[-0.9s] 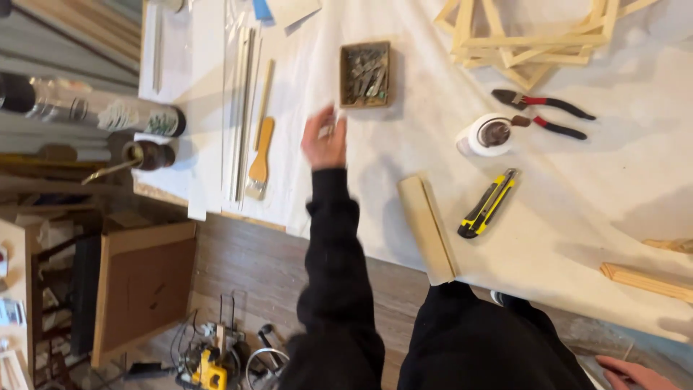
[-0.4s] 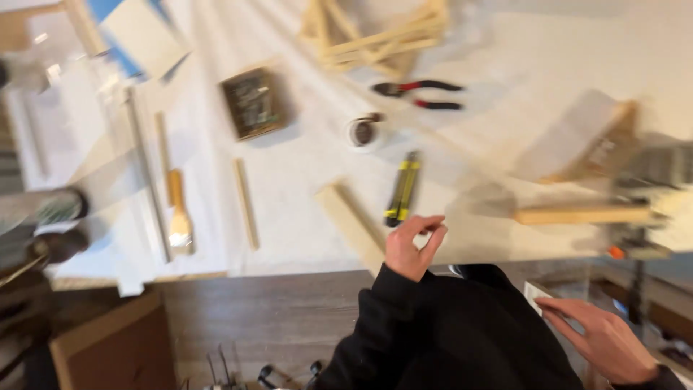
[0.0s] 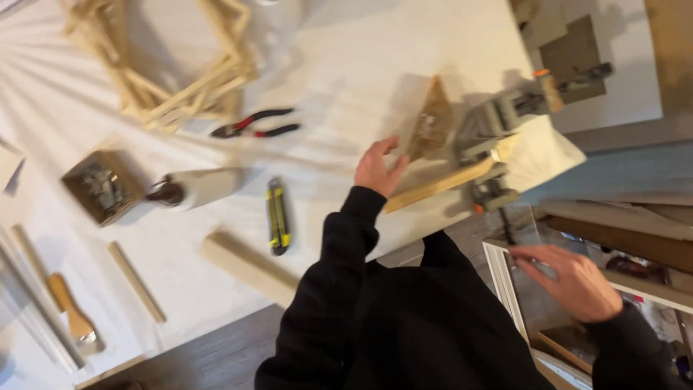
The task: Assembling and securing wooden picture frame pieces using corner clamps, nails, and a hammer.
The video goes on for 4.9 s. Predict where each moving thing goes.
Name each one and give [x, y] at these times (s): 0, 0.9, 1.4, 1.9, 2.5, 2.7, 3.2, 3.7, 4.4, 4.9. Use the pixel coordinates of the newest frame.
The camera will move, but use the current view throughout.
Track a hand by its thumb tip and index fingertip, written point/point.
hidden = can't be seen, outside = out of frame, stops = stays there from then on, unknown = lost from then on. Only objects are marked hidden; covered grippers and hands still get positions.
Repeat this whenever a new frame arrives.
black corner clamp screw handle: [511, 245] [511, 245] [511, 245] [469, 249] stops
left hand: [404, 161]/[395, 142] [438, 182]/[425, 161] [414, 199]/[415, 183] [433, 190]/[436, 173] [444, 188]/[459, 173] [443, 189]/[458, 173] [444, 188]/[460, 172] stops
right hand: [526, 266]/[516, 249] [567, 177]/[555, 168] [498, 253]/[491, 232] [461, 270]/[474, 246] [470, 263]/[461, 258] [477, 257]/[457, 255] [476, 256]/[463, 251] [473, 255]/[456, 257] [469, 255]/[458, 257] [470, 255]/[453, 260]

